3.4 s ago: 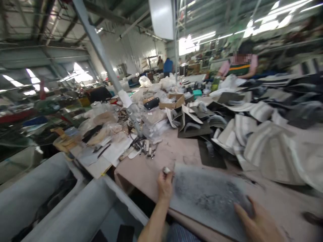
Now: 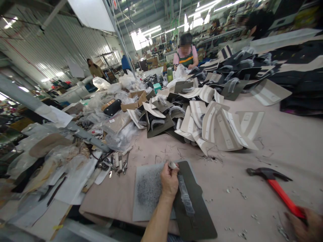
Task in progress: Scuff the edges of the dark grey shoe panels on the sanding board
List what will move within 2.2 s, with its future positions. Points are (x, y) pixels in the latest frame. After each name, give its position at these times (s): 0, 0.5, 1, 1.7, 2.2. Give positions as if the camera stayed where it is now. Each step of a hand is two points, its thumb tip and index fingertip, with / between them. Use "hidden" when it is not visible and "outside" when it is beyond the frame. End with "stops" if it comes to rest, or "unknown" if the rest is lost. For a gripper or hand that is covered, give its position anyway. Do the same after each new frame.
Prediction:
red-handled claw hammer: hidden (232, 173) (236, 178) (242, 184) (242, 184)
dark grey panel with wrapped handle: (192, 200) (192, 200) (192, 200) (192, 200) (186, 198)
metal punch tool: (173, 166) (178, 168) (177, 168) (176, 169) (152, 158)
left hand: (177, 167)/(176, 165) (178, 171)/(181, 168) (178, 172)/(181, 170) (178, 171)/(180, 168) (159, 159)/(157, 158)

